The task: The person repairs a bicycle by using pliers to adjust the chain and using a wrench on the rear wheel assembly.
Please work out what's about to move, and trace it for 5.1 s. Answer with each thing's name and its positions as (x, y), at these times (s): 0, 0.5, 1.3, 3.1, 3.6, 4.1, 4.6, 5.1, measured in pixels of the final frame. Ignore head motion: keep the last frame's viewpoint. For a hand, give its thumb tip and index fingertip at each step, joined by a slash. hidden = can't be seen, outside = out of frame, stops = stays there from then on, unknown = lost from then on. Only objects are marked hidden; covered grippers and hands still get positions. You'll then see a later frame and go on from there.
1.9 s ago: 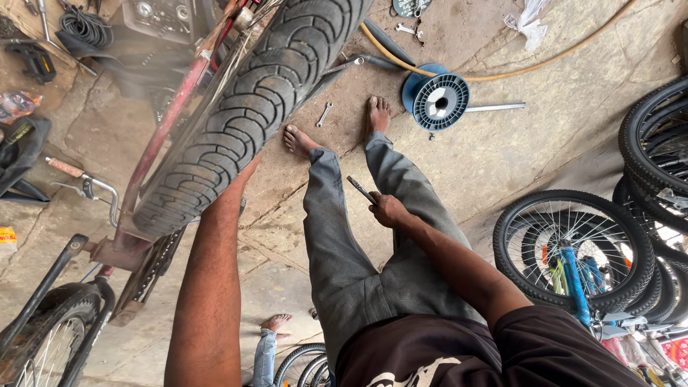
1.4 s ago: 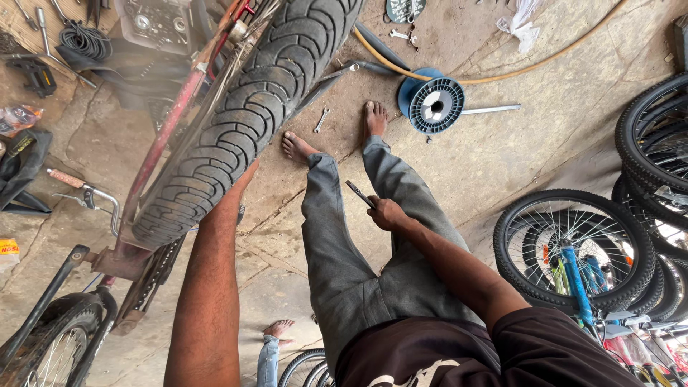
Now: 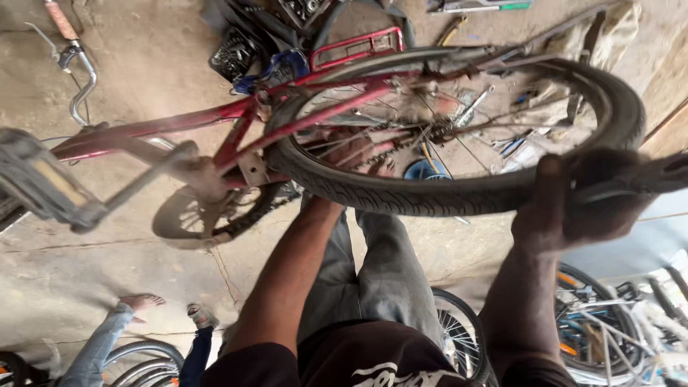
metal pliers: (634, 181) (621, 148) (492, 91) hidden hidden hidden (206, 135) (239, 132)
clear plastic tub of nuts and bolts: (304, 9) (304, 9) (304, 9) outside outside outside outside (555, 279)
left hand: (385, 146)/(367, 124) (390, 142)/(371, 127) (286, 189)/(279, 182) unknown
right hand: (563, 160)/(621, 147) (534, 136)/(583, 129) (481, 126)/(493, 101) outside outside outside outside (537, 296)/(542, 295)

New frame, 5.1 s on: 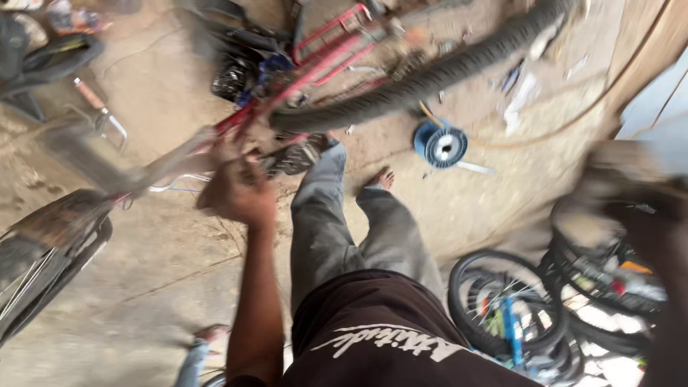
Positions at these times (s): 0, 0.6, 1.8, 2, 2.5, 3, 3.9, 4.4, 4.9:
metal pliers: (249, 167) (413, 201) (436, 188) (436, 184) (438, 189) (448, 194) (441, 197) (434, 193) (431, 192)
clear plastic tub of nuts and bolts: (613, 193) (452, 167) (491, 119) (499, 110) stops
left hand: (251, 156)/(243, 161) (427, 209)/(419, 196) (448, 187)/(445, 187) (448, 183)/(445, 183) (449, 190)/(446, 191) (459, 196)/(455, 195) (453, 198)/(448, 199) (445, 194)/(442, 195) (442, 193)/(438, 194)
right hand: (598, 221)/(601, 217) (434, 166)/(440, 163) unknown

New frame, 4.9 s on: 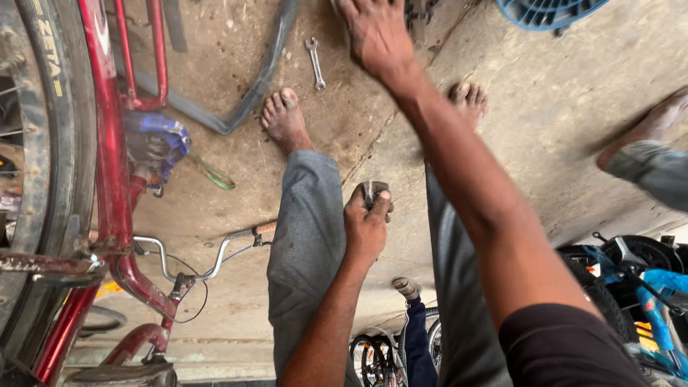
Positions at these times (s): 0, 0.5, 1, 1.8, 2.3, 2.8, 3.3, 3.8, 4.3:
left hand: (386, 192)/(387, 193) (379, 188)/(379, 188) (382, 190)/(382, 191) (385, 194)/(380, 183) (387, 190)/(381, 181) (387, 188)/(383, 180) (391, 189)/(386, 181) stops
right hand: (358, 17)/outside (377, 32)/(387, 4) (370, 17)/(369, 19) (382, 45)/(377, 30) (381, 32)/(377, 7) (382, 28)/(380, 6) (388, 20)/(385, 18) (395, 23)/(390, 5) (393, 45)/(397, 33)

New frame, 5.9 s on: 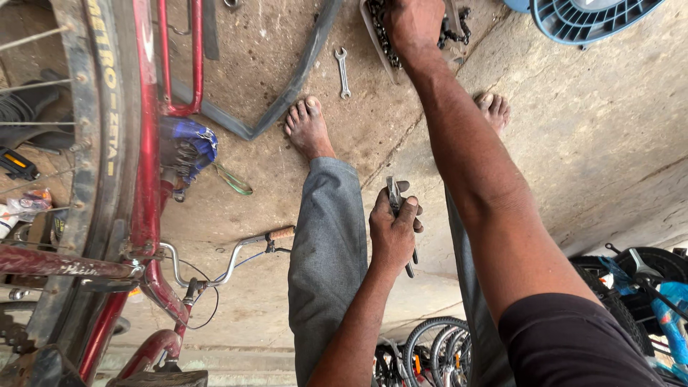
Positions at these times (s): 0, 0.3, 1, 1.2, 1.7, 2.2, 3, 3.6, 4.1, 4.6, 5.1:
metal pliers: (396, 200) (397, 199) (278, 227) (204, 188) (225, 67) (267, 47) (248, 55) (238, 69) (238, 74) stops
small metal nut: hidden hidden (441, 216) (389, 149) outside outside (251, 5) (240, 8) (241, 7) (238, 6) (237, 3)
left hand: (414, 198)/(410, 189) (415, 198)/(412, 188) (306, 208)/(301, 199) (235, 177)/(219, 165) (252, 72)/(206, 9) (266, 78)/outside (252, 77)/outside (239, 104)/(211, 4) (249, 107)/outside (259, 112)/outside (256, 111)/outside

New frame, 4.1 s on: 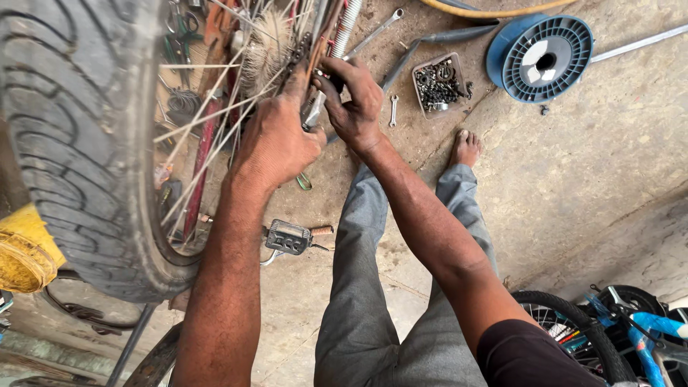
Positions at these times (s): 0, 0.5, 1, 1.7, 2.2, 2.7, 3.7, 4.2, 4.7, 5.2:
metal pliers: (314, 113) (319, 114) (317, 113) (317, 117) (320, 117) (321, 115) (318, 118) (316, 118) (316, 110) (319, 96)
small metal nut: (319, 73) (319, 72) (317, 70) (315, 75) (317, 75) (318, 72) (314, 77) (309, 84) (312, 73) (319, 67)
left hand: (318, 134)/(295, 55) (325, 138)/(295, 60) (323, 137)/(289, 57) (322, 138)/(288, 54) (326, 142)/(290, 59) (320, 141)/(290, 63) (318, 144)/(289, 71) (319, 140)/(288, 64) (326, 132)/(289, 56) (324, 118)/(294, 65)
right hand: (316, 78)/(324, 60) (320, 77)/(325, 61) (316, 75)/(323, 61) (313, 78)/(321, 64) (317, 77)/(324, 64) (316, 77)/(322, 64) (318, 77)/(320, 69) (318, 81)/(317, 73) (319, 76)/(319, 65) (333, 87)/(332, 59)

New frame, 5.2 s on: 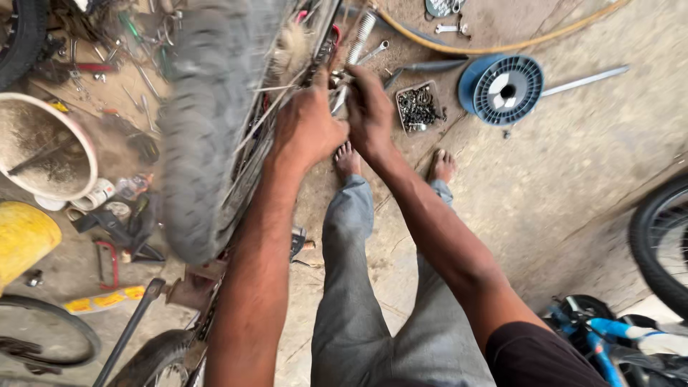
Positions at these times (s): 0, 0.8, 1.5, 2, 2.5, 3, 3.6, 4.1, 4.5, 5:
metal pliers: (339, 100) (323, 144) (312, 129) (312, 130) (315, 136) (318, 141) (319, 144) (334, 152) (322, 135) (323, 142)
left hand: (342, 120)/(318, 70) (298, 124)/(272, 90) (288, 133)/(264, 88) (293, 136)/(264, 94) (296, 133)/(271, 90) (288, 134)/(273, 99) (291, 117)/(276, 92) (287, 109)/(270, 86) (294, 123)/(278, 82) (292, 118)/(280, 84)
right hand: (350, 93)/(353, 69) (326, 187)/(324, 163) (326, 166)/(320, 131) (328, 164)/(320, 135) (333, 153)/(328, 142) (335, 155)/(322, 154) (340, 173)/(329, 167) (343, 185)/(339, 160) (335, 171)/(333, 139) (345, 152)/(325, 151)

